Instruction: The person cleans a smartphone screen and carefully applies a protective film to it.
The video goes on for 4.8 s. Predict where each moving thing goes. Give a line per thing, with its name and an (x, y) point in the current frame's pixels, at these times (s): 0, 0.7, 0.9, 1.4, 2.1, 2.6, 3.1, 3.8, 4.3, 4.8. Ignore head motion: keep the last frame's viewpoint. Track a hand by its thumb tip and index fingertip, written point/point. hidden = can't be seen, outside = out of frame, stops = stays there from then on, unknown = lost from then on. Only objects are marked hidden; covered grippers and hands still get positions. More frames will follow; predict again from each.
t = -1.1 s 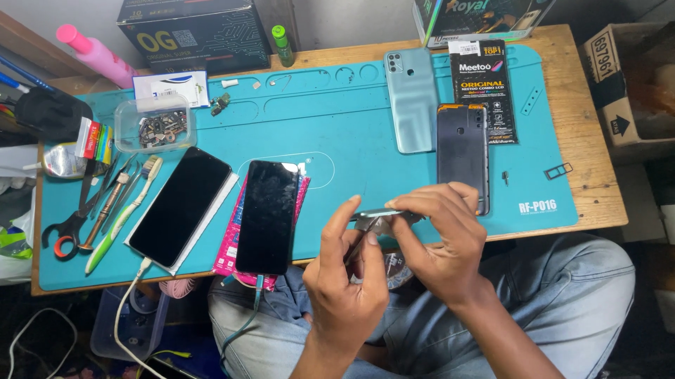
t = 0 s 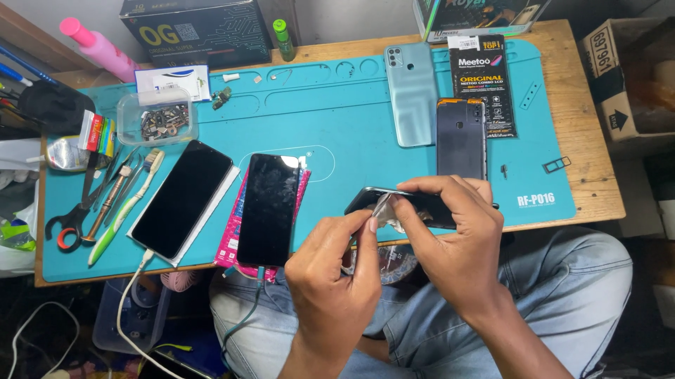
metal tweezers: (362, 230) (362, 231) (360, 234) (351, 243) stops
left hand: (368, 220)/(375, 218) (368, 219)/(373, 216) (367, 219)/(373, 216) (364, 228)/(365, 205) (362, 226)/(357, 204) (369, 228)/(361, 208) stops
right hand: (399, 198)/(402, 194) (396, 198)/(403, 197) (401, 198)/(402, 200) (391, 209)/(396, 209) (385, 211)/(393, 213) (393, 210)/(395, 219) (389, 212)/(393, 222) (390, 213)/(392, 221) (392, 214)/(394, 222) (392, 217)/(391, 214)

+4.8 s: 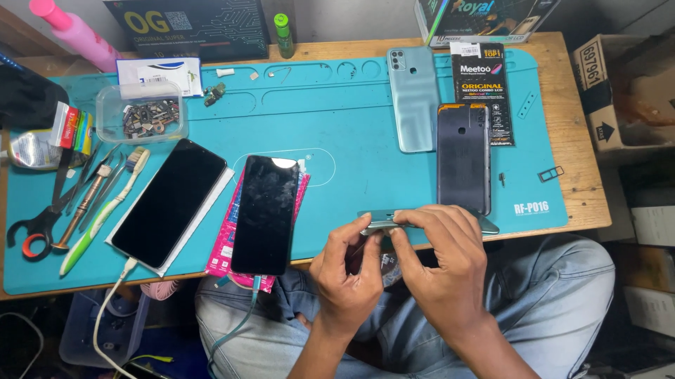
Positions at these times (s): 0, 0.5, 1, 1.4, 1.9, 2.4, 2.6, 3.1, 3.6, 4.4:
green smartphone: (424, 222) (422, 226) (419, 228) (422, 231) (417, 224) (413, 223) (412, 225) (409, 224) (430, 220) (482, 179)
metal tweezers: (354, 251) (352, 252) (351, 253) (352, 256) (350, 252) (347, 253) (345, 255) (340, 258) (342, 234) (344, 202)
left hand: (376, 235)/(366, 218) (375, 235)/(364, 216) (375, 237)/(365, 219) (378, 241)/(369, 226) (372, 239)/(362, 226) (369, 237)/(363, 228) (370, 238)/(361, 228) (367, 238)/(356, 229) (377, 259)/(376, 260) (351, 216)/(366, 186)
right hand: (398, 225)/(397, 222) (395, 224)/(396, 227) (394, 230)/(395, 230) (397, 233)/(400, 234) (390, 230)/(392, 232) (392, 232)/(391, 227) (393, 232)/(392, 229) (388, 235)/(387, 228) (416, 258)/(413, 252) (460, 211)/(448, 213)

